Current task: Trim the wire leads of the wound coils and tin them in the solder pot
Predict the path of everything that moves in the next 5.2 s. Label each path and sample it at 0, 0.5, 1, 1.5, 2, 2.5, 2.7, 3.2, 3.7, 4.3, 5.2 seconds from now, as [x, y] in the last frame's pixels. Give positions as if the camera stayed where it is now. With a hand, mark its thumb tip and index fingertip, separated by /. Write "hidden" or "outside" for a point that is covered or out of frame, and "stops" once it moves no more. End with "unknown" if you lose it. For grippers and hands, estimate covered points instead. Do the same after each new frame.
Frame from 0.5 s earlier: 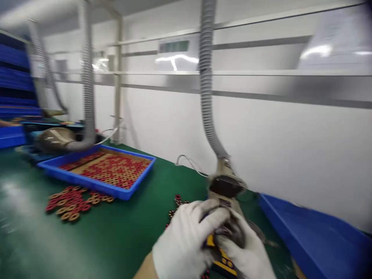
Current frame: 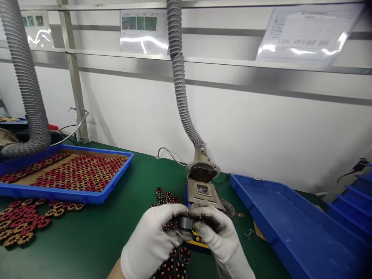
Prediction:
metal ring coil with copper windings: [187, 222] [186, 216] [186, 211] [179, 215] [176, 223] [179, 214] [180, 211] [183, 213] [179, 218] [178, 222] [178, 223]
left hand: [185, 229]/[190, 214] [183, 223]/[189, 208] [181, 222]/[191, 210] [170, 210]/[177, 207] [173, 207]/[179, 203] [162, 204]/[170, 192] [179, 235]/[182, 203] [181, 233]/[187, 206] [163, 222]/[175, 217] [173, 205]/[178, 200] [174, 207]/[174, 191]
right hand: [195, 223]/[192, 217] [193, 216]/[190, 198] [190, 214]/[190, 198] [189, 213]/[186, 202] unknown

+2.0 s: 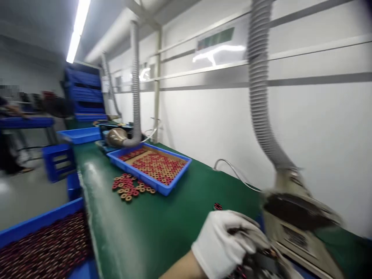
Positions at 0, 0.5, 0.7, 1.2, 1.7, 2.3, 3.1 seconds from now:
metal ring coil with copper windings: [264, 261] [263, 251] [262, 248] [272, 254] [265, 257] [265, 262] [264, 263]
left hand: [262, 240]/[266, 238] [243, 228]/[248, 217] outside/[272, 241] outside/[282, 249] [240, 249]/[260, 253] [256, 236]/[263, 233] [257, 240]/[254, 219]

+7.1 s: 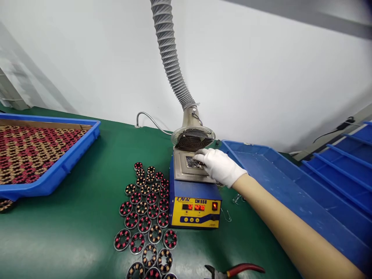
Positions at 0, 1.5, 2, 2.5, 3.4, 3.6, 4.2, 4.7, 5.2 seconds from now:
metal ring coil with red windings: [122, 239] hidden hidden hidden [184, 212] [181, 222] [187, 230] [181, 211] [179, 206]
right hand: [206, 162]/[195, 159] outside outside outside/[196, 257] outside/[200, 216] unknown

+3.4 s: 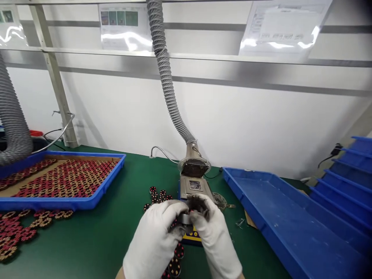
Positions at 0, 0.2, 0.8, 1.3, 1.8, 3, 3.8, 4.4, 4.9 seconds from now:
metal ring coil with red windings: [187, 217] [185, 223] [188, 224] [184, 213] [183, 210] [177, 217] [183, 217] [182, 216] [179, 222]
left hand: [173, 225]/[189, 210] [176, 235]/[183, 211] [189, 239]/[185, 221] [178, 223]/[183, 205] [176, 222]/[176, 201] [165, 219]/[172, 213] [161, 214]/[167, 207] [160, 220]/[170, 217] [168, 205]/[173, 202]
right hand: [189, 210]/[188, 197] [194, 235]/[189, 213] [200, 211]/[198, 209] [185, 212]/[183, 198] [189, 210]/[182, 204] [175, 216]/[175, 202] [186, 216]/[178, 204] [181, 219]/[181, 202] [172, 228]/[174, 227]

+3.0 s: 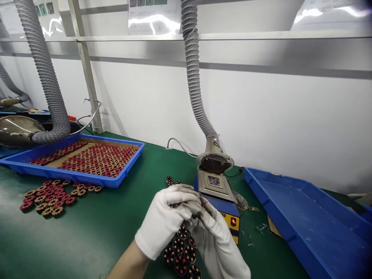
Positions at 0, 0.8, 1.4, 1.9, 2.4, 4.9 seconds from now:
metal ring coil with red windings: [196, 209] [202, 210] [202, 210] [199, 215] [203, 213] [227, 167]
left hand: [191, 211]/[200, 206] [188, 205]/[195, 199] [187, 211]/[199, 210] [196, 198]/[201, 195] [189, 197]/[187, 193] unknown
right hand: [203, 210]/[201, 195] [214, 211]/[203, 198] [210, 213]/[207, 196] [197, 221]/[204, 221] [196, 216]/[208, 223] [222, 166]/[222, 165]

